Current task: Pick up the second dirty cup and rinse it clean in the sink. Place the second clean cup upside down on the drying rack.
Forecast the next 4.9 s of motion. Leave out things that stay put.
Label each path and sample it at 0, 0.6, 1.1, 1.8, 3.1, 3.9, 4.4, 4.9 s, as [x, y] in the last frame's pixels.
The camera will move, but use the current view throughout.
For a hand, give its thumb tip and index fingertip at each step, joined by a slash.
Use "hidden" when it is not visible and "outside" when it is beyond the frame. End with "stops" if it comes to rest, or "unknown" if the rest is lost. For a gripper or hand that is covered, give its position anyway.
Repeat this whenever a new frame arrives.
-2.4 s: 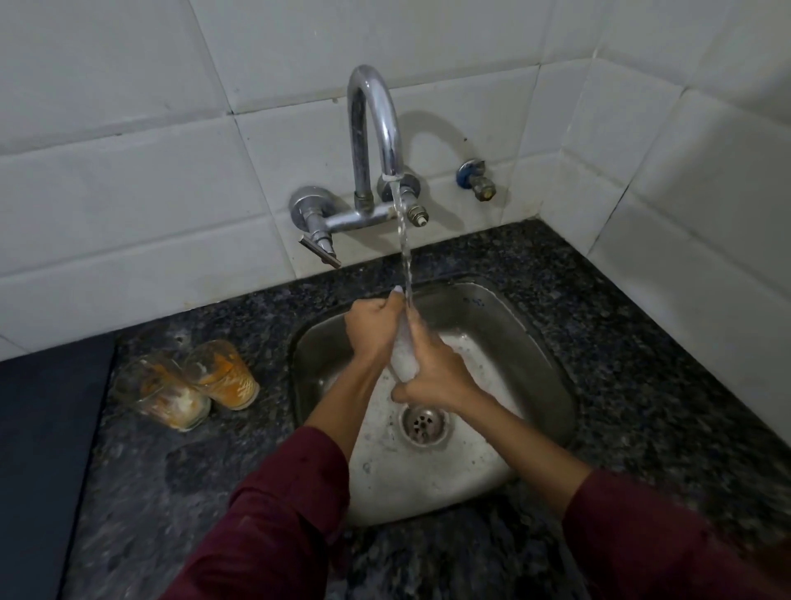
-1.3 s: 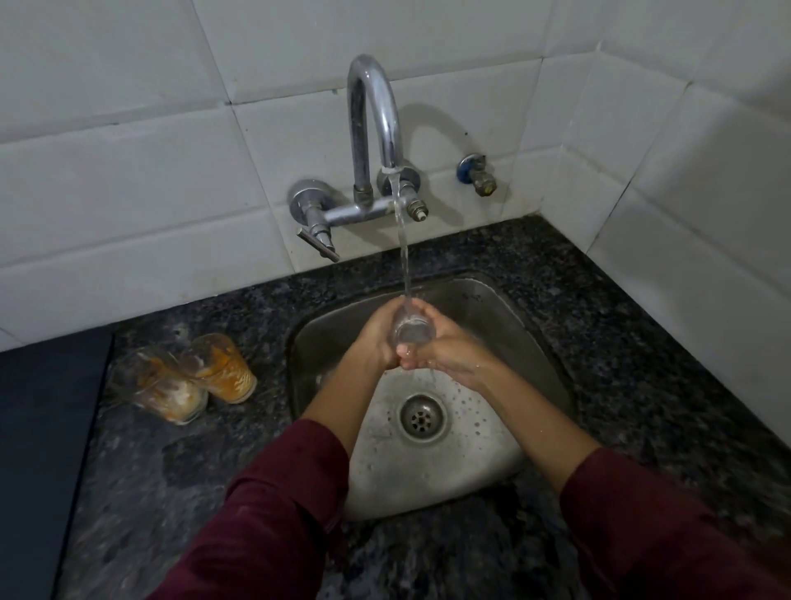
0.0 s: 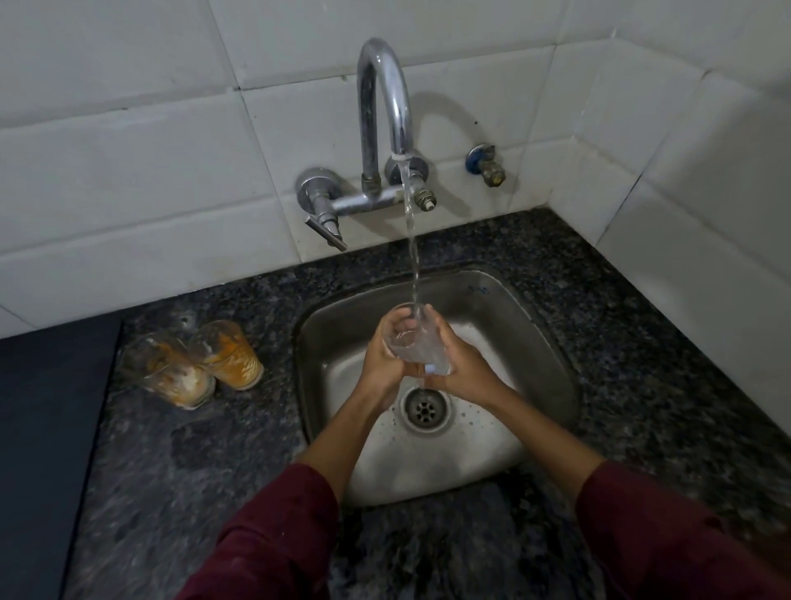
tall ribbed clear glass: [418, 340] [405, 328] [415, 357] [472, 346] [438, 348] outside outside outside
left hand: [436, 368]/[418, 314] [412, 365]/[395, 306] [389, 350]/[389, 311] [393, 327]/[389, 311] [459, 392]/[434, 351] outside outside outside
right hand: [416, 377]/[426, 305] [399, 358]/[409, 311] [404, 393]/[416, 336] [478, 359]/[469, 316] [432, 372]/[415, 261] outside outside outside

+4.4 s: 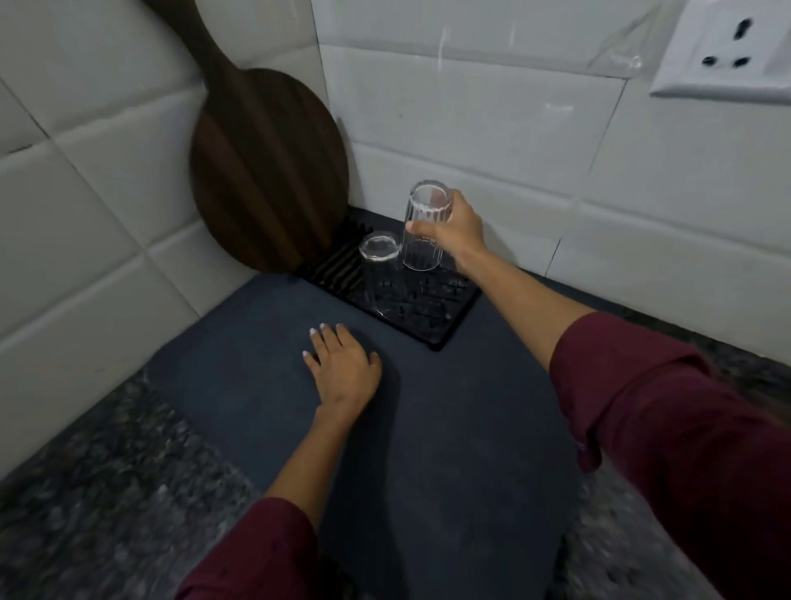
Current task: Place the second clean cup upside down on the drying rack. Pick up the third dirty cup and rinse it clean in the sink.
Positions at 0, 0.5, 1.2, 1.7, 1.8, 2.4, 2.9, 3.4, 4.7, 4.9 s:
tall ribbed clear glass: [426, 225] [413, 232] [424, 247] [424, 247] [424, 247] [424, 247] hidden hidden hidden hidden
left hand: [370, 352]/[333, 323] [374, 358]/[340, 333] outside outside outside outside outside outside outside outside
right hand: [403, 229]/[431, 198] [400, 250]/[415, 212] outside outside outside outside outside outside outside outside

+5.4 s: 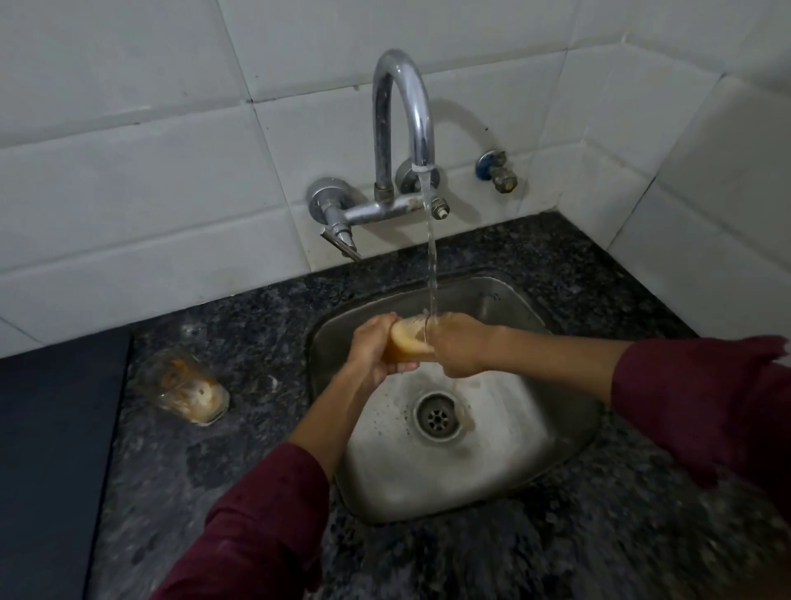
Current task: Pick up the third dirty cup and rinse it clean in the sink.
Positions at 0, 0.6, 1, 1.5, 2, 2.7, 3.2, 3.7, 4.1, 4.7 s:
small clear drinking glass: [413, 339] [407, 359] [422, 369] [426, 347] [430, 338] [431, 344] [429, 354] [420, 341] [418, 345] [413, 341]
left hand: [396, 315]/[403, 320] [394, 321]/[415, 341] [409, 323]/[452, 342] [399, 318]/[429, 328] [421, 298]/[434, 315] [451, 358]/[427, 331] [452, 366]/[444, 337] [450, 342]/[441, 321] [446, 354]/[434, 326] [440, 348]/[438, 321]
right hand: [440, 354]/[427, 347] [421, 367]/[403, 363] [415, 334]/[418, 340] [413, 361]/[439, 319] [418, 376]/[438, 298] [435, 324]/[429, 337] [444, 314]/[436, 334] [437, 300]/[427, 317] [433, 305]/[425, 327] [434, 299]/[427, 320]

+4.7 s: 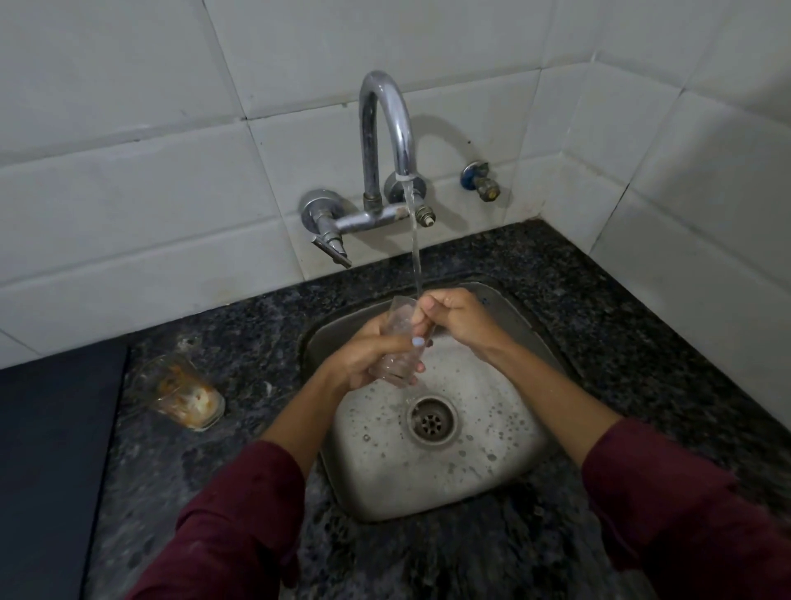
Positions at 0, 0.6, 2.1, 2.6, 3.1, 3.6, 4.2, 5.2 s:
small clear drinking glass: [402, 343] [413, 340] [422, 350] [417, 340] [427, 342] [428, 347] [415, 340] [429, 350]
left hand: [427, 348]/[426, 323] [422, 369]/[401, 314] [389, 309]/[404, 327] [382, 315]/[408, 327] [441, 340]/[441, 329] [436, 382]/[434, 325] [436, 366]/[423, 330] [355, 254]/[333, 254]
right hand: [421, 302]/[415, 321] [416, 332]/[409, 339] [409, 381]/[413, 315] [405, 371]/[410, 317] [450, 364]/[434, 324] [422, 362]/[422, 372] [404, 341]/[409, 313] [403, 359]/[419, 336]

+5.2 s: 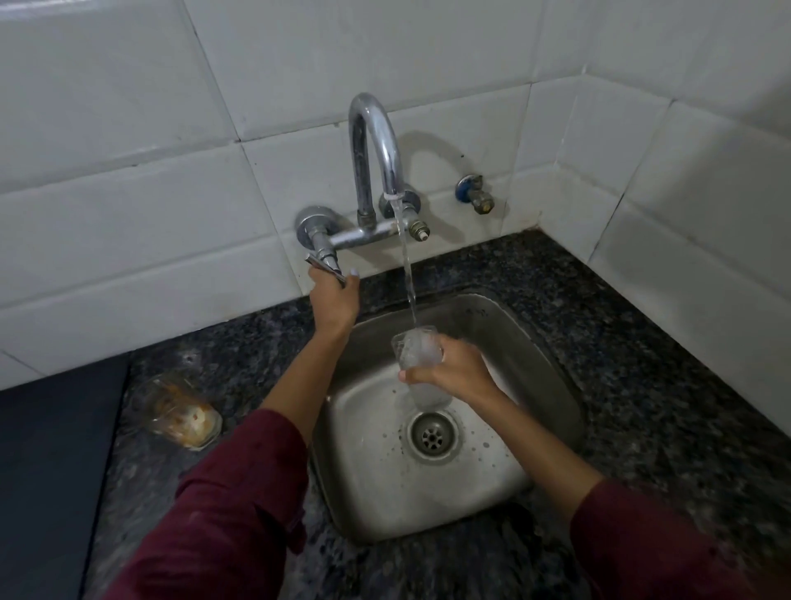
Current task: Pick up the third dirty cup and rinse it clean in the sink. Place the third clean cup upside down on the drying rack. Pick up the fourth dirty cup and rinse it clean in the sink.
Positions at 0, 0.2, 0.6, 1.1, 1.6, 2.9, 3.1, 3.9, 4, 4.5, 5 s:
small clear drinking glass: [423, 366] [440, 376] [471, 376] [467, 386] [423, 374] outside outside outside stops
clear drinking glass: [180, 413] [180, 413] [180, 413] [180, 413] [180, 413] [180, 413] [180, 413] [180, 413] [180, 413] [183, 412] [299, 345]
left hand: [350, 270]/[329, 270] [333, 259]/[331, 268] [327, 258]/[329, 275] [340, 311]/[333, 308] [437, 414]/[413, 375] outside outside [33, 497]/[26, 472] [114, 467]/[92, 436] [211, 402]/[165, 398] [323, 347]/[287, 326]
right hand: [397, 375]/[415, 350] [413, 388]/[442, 355] [441, 398]/[454, 356] [466, 404]/[449, 346] [398, 399]/[419, 342] outside outside outside [71, 434]/[49, 427] [272, 380]/[259, 376] [340, 277]/[349, 262]

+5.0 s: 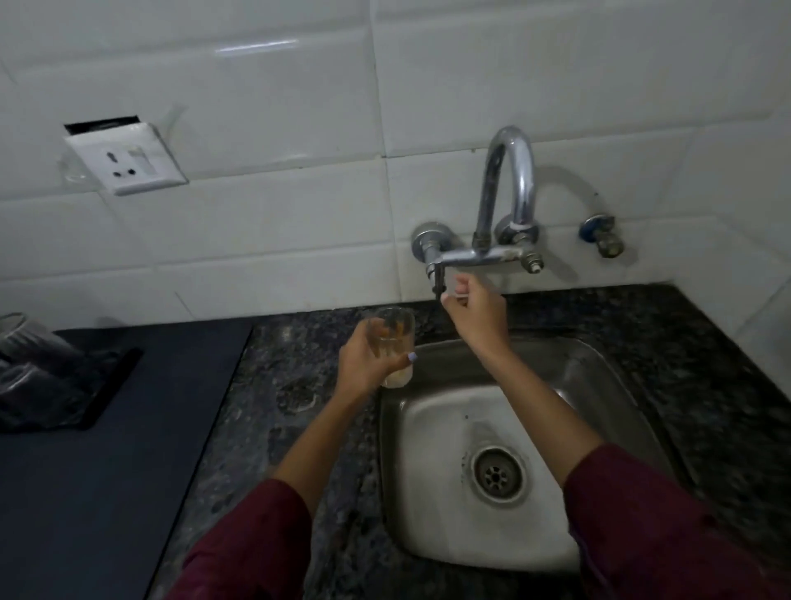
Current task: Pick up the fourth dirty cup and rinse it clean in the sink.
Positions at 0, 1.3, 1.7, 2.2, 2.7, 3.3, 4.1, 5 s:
clear drinking glass: [393, 346] [479, 398] [479, 368] [478, 380] [483, 381] [472, 377] [484, 371] [471, 398]
left hand: [414, 354]/[386, 326] [499, 412]/[489, 374] [461, 351]/[463, 353] [455, 352]/[464, 357] [468, 352]/[473, 355] [462, 347]/[469, 352] [473, 336]/[476, 348] [476, 374]/[482, 406]
right hand: [445, 293]/[455, 280] [489, 410]/[485, 383] [490, 357]/[480, 357] [478, 413]/[456, 395] [505, 411]/[496, 406] [477, 426]/[453, 406] [491, 413]/[457, 385] [481, 371]/[483, 379]

